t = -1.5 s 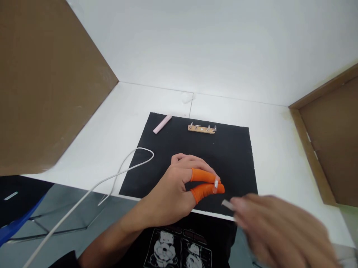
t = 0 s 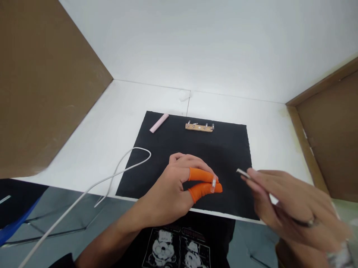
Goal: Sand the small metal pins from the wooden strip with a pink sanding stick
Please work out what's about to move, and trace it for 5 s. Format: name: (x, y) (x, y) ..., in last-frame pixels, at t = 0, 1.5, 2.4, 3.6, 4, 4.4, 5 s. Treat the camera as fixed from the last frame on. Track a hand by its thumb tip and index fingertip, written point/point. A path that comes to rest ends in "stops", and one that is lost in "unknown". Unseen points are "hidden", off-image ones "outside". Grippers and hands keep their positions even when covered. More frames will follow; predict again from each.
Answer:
thin nail file: (255, 183) (235, 204) (218, 219) (241, 190) (235, 194) (241, 194) (255, 193)
small metal pin with clear tip: (214, 184) (214, 188) stops
left hand: (216, 187)/(218, 190) (216, 190)/(218, 194) (215, 196)/(218, 200) (218, 195)/(220, 197) stops
right hand: (247, 182)/(245, 183) (250, 209)/(241, 210) (240, 205)/(229, 211) (250, 195)/(241, 194) (246, 201)/(237, 200) unknown

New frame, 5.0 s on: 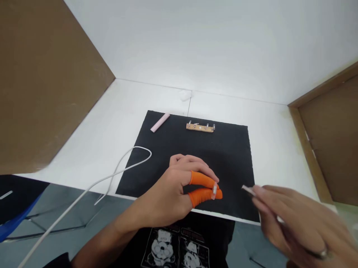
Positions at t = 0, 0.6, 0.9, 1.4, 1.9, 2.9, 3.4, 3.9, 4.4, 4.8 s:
thin nail file: (255, 195) (223, 211) (236, 196) (224, 205) (234, 193) (241, 194) (224, 180) (239, 172) stops
small metal pin with clear tip: (214, 191) (214, 190) (213, 189) (214, 187) (213, 185) (215, 191) (199, 138) (203, 126) stops
left hand: (216, 194)/(218, 197) (215, 193)/(217, 196) (215, 192)/(216, 194) (216, 190)/(216, 192) (214, 187)/(216, 189) (217, 195)/(218, 196) (197, 140)/(200, 139) (199, 126)/(202, 128) (200, 128)/(201, 130) (202, 128)/(201, 129)
right hand: (256, 200)/(247, 194) (243, 211)/(230, 207) (251, 203)/(240, 200) (244, 206)/(230, 205) (249, 204)/(236, 198) (250, 209)/(240, 201) (230, 182)/(228, 179) (242, 173)/(240, 171) stops

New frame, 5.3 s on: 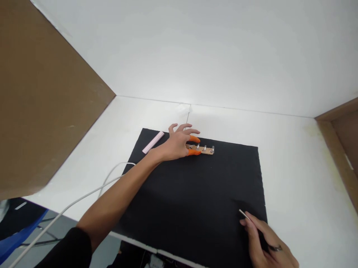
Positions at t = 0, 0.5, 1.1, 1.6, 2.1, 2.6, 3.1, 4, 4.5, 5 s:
thin nail file: (245, 215) (237, 215) (185, 196) (224, 193) (223, 192) (222, 191) (221, 192) stops
small metal pin with clear tip: (205, 147) (205, 147) (205, 147) (205, 147) (206, 147) (207, 148) (208, 148) (194, 180) (194, 184) (198, 188)
left hand: (198, 152)/(197, 147) outside/(202, 261) outside (191, 161)/(195, 152) (206, 148)/(209, 138) (206, 150)/(208, 141) (208, 150)/(209, 141) (192, 179)/(192, 181) (189, 186)/(191, 186) (196, 190)/(194, 188)
right hand: (250, 218)/(246, 213) (241, 220)/(236, 214) (184, 201)/(187, 193) (221, 196)/(225, 190) unknown

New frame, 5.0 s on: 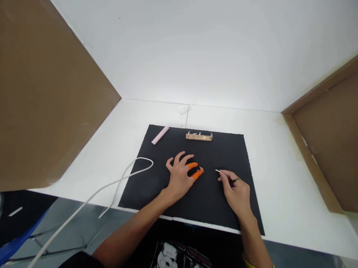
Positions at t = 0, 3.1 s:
thin nail file: (220, 172) (244, 216)
small metal pin with clear tip: (201, 168) (219, 205)
left hand: (199, 169)/(198, 168) (213, 200)/(221, 207)
right hand: (218, 174)/(221, 170) (245, 229)/(237, 226)

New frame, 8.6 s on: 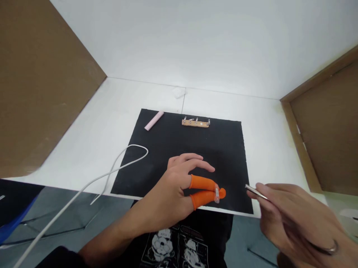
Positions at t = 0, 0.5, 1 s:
thin nail file: (260, 195) (238, 205) (216, 214)
left hand: (216, 196)/(218, 196) (213, 187)/(217, 188) (213, 191)/(216, 190)

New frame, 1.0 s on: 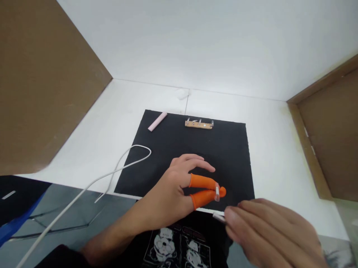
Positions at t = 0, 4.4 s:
thin nail file: (220, 218) (244, 205)
small metal pin with clear tip: (217, 192) (214, 204)
left hand: (217, 194)/(220, 193) (214, 209)/(215, 210)
right hand: (243, 217)/(231, 215) (251, 211)/(241, 212)

